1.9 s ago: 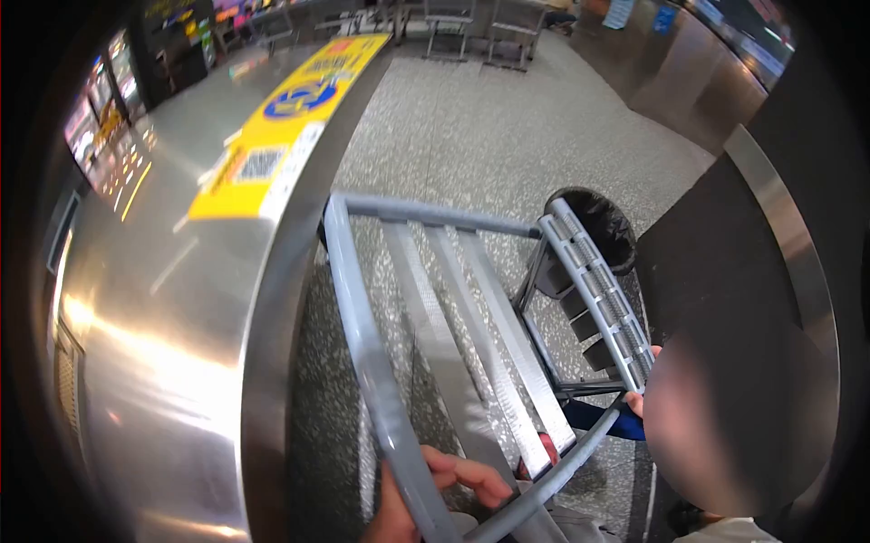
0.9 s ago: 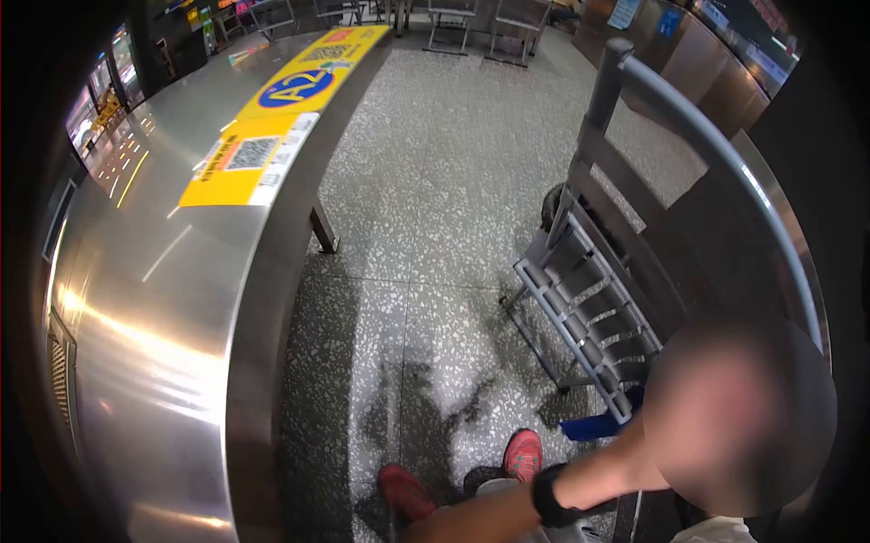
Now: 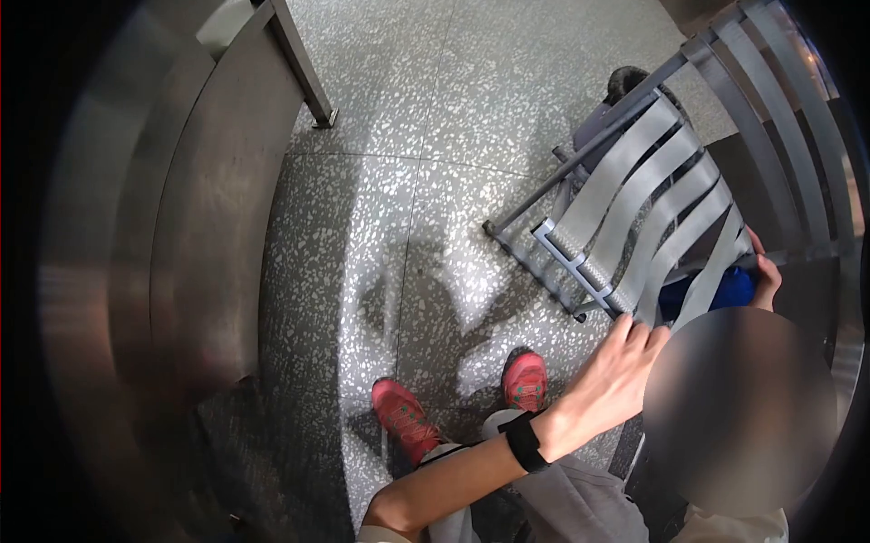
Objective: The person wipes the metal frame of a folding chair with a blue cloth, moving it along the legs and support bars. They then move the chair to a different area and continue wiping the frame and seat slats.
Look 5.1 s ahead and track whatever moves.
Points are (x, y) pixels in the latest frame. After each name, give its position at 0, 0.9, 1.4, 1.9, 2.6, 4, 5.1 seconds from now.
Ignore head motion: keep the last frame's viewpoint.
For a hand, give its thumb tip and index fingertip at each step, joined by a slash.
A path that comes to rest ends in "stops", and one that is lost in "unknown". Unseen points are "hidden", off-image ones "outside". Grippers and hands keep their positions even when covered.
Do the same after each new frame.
gray folding chair with strap slats: (659, 210) (578, 275) (529, 308) (529, 308) (539, 320) (541, 321) (540, 328)
blue cloth: (714, 289) (596, 350) (513, 380) (508, 367) (484, 365) (531, 349) (467, 367)
left hand: (645, 365)/(642, 355) (594, 474)/(612, 441) (515, 416)/(515, 381) (508, 381)/(497, 366) (465, 336)/(455, 334) (466, 349)/(448, 337) (455, 358)/(455, 342)
right hand: (764, 259)/(739, 225) (636, 240)/(624, 236) (513, 333)/(486, 337) (510, 353)/(505, 328) (503, 366)/(494, 334) (544, 340)/(552, 320) (469, 352)/(466, 343)

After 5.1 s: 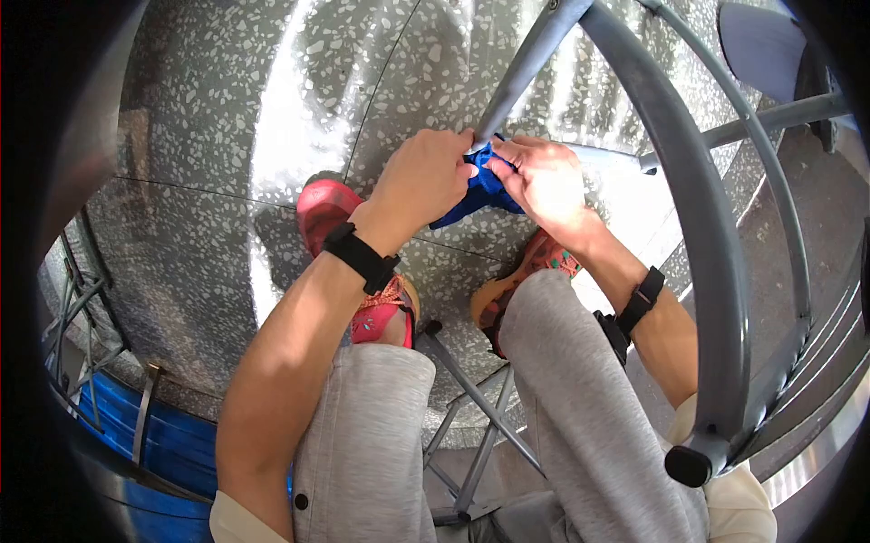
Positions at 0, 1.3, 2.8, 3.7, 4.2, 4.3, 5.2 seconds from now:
gray folding chair with strap slats: (707, 204) (717, 204) (746, 204) (718, 133) stops
blue cloth: (483, 187) (533, 181) (587, 181) (446, 177) (425, 143) (423, 110) (346, 90)
left hand: (466, 164)/(474, 137) (507, 109)/(483, 96) (505, 114)/(473, 86) (430, 321)/(381, 304) (316, 144)/(312, 96) (322, 98)/(308, 55) (304, 142)/(304, 81)
right hand: (496, 162)/(495, 145) (549, 162)/(551, 143) (629, 179)/(626, 158) (485, 92)/(493, 74) (488, 137)/(522, 142) (523, 111)/(532, 136) (657, 115)/(627, 108)

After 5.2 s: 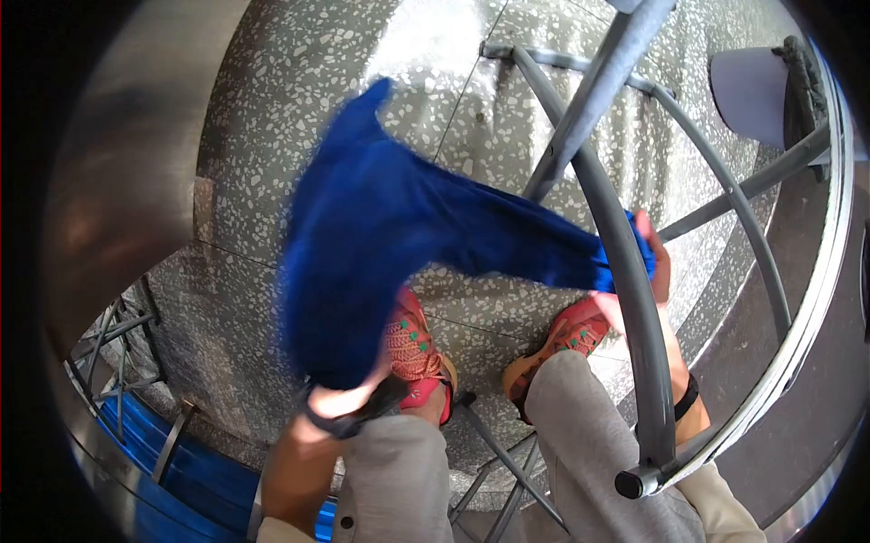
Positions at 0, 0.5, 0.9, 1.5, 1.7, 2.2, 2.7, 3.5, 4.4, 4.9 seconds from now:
blue cloth: (408, 224) (523, 329) (538, 337) (511, 188) (546, 189) (502, 195) (551, 274) (749, 266) (667, 228) (681, 247)
left hand: (384, 267)/(379, 218) (512, 423)/(523, 318) (522, 376)/(538, 353) (524, 228)/(519, 193) (567, 199)/(549, 184) (525, 233)/(494, 222) (561, 339)/(554, 320) unknown
right hand: (645, 215)/(619, 216) (612, 277)/(571, 285) (590, 330)/(552, 318) (584, 251)/(577, 234) (536, 271)/(527, 245) (518, 289)/(516, 271) (582, 309)/(571, 286) (731, 289)/(720, 269) (720, 267)/(710, 245) (703, 289)/(693, 269)

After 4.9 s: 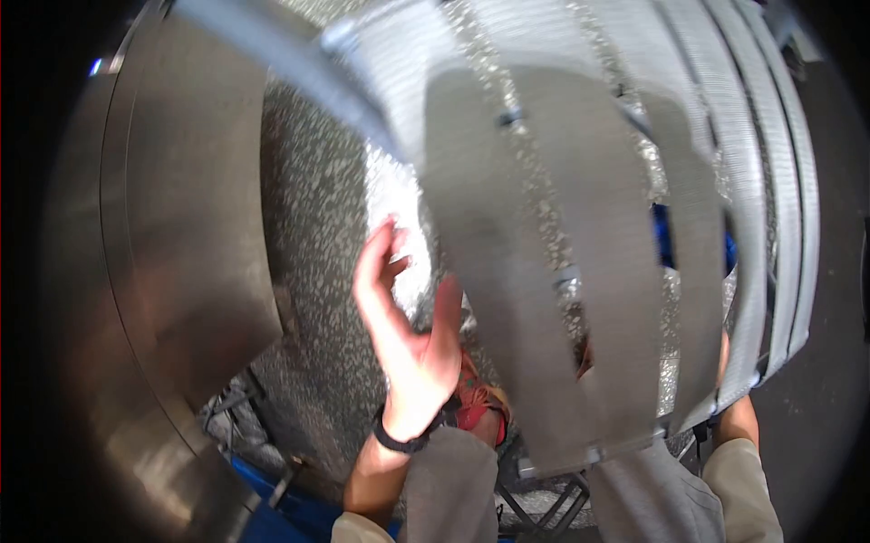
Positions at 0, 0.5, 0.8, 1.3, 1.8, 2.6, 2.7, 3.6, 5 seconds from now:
gray folding chair with strap slats: (612, 217) (617, 263) (610, 269) (603, 274) (614, 289) (606, 287) (602, 286) (620, 209) (620, 209)
blue cloth: (673, 238) (539, 281) (549, 276) (600, 261) (536, 277) (607, 252) (612, 281) (750, 390) (461, 252)
left hand: (447, 288)/(378, 237) (501, 264)/(483, 246) (499, 256)/(481, 236) (500, 255)/(477, 238) (506, 255)/(476, 233) (506, 252)/(477, 230) (507, 253)/(480, 231) (468, 349)/(471, 342) (452, 273)/(439, 245)
right hand: (705, 271)/(694, 253) (552, 322)/(536, 286) (576, 306)/(556, 278) (624, 287)/(615, 256) (518, 306)/(517, 275) (629, 266)/(633, 251) (652, 293)/(646, 262) (770, 366)/(765, 364) unknown

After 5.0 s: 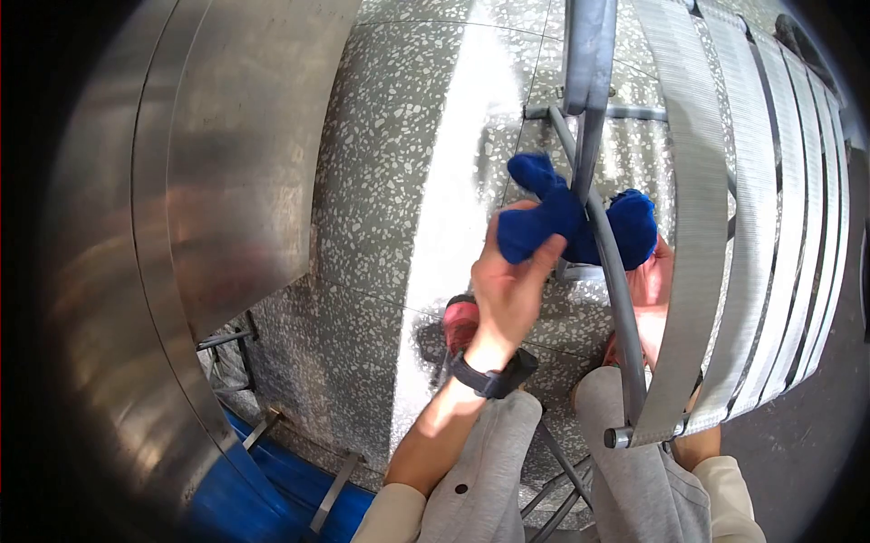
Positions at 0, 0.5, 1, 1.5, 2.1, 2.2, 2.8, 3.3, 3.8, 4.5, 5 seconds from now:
gray folding chair with strap slats: (720, 217) (720, 217) (720, 217) (720, 217) (727, 214) (726, 217) (743, 211) (746, 209) (743, 213) (734, 202) hidden
blue cloth: (564, 221) (595, 213) (596, 216) (581, 249) (586, 236) (583, 224) (565, 198) (572, 196) (572, 190) (575, 230) (513, 235)
left hand: (551, 240)/(541, 209) (605, 226)/(559, 191) (598, 220)/(581, 202) (582, 255)/(573, 236) (583, 266)/(566, 237) (583, 271)/(567, 244) (588, 259)/(551, 242) (588, 235)/(567, 235) (591, 237)/(570, 239) (572, 236)/(553, 230) (511, 255)/(495, 251)

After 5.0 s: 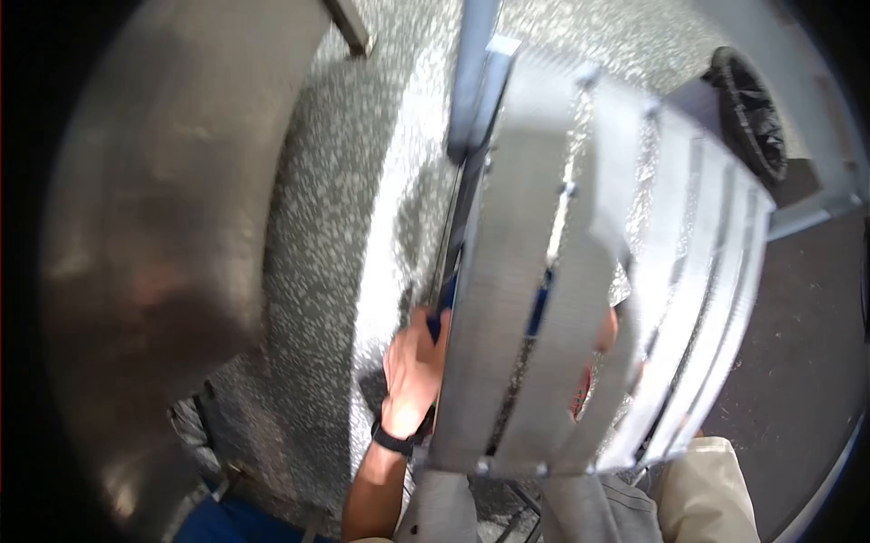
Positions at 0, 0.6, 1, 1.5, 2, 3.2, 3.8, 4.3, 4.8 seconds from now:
blue cloth: (446, 301) outside hidden outside outside (562, 532) outside hidden hidden
left hand: (444, 323)/(430, 319) outside unknown
right hand: (581, 296)/(579, 264) outside unknown

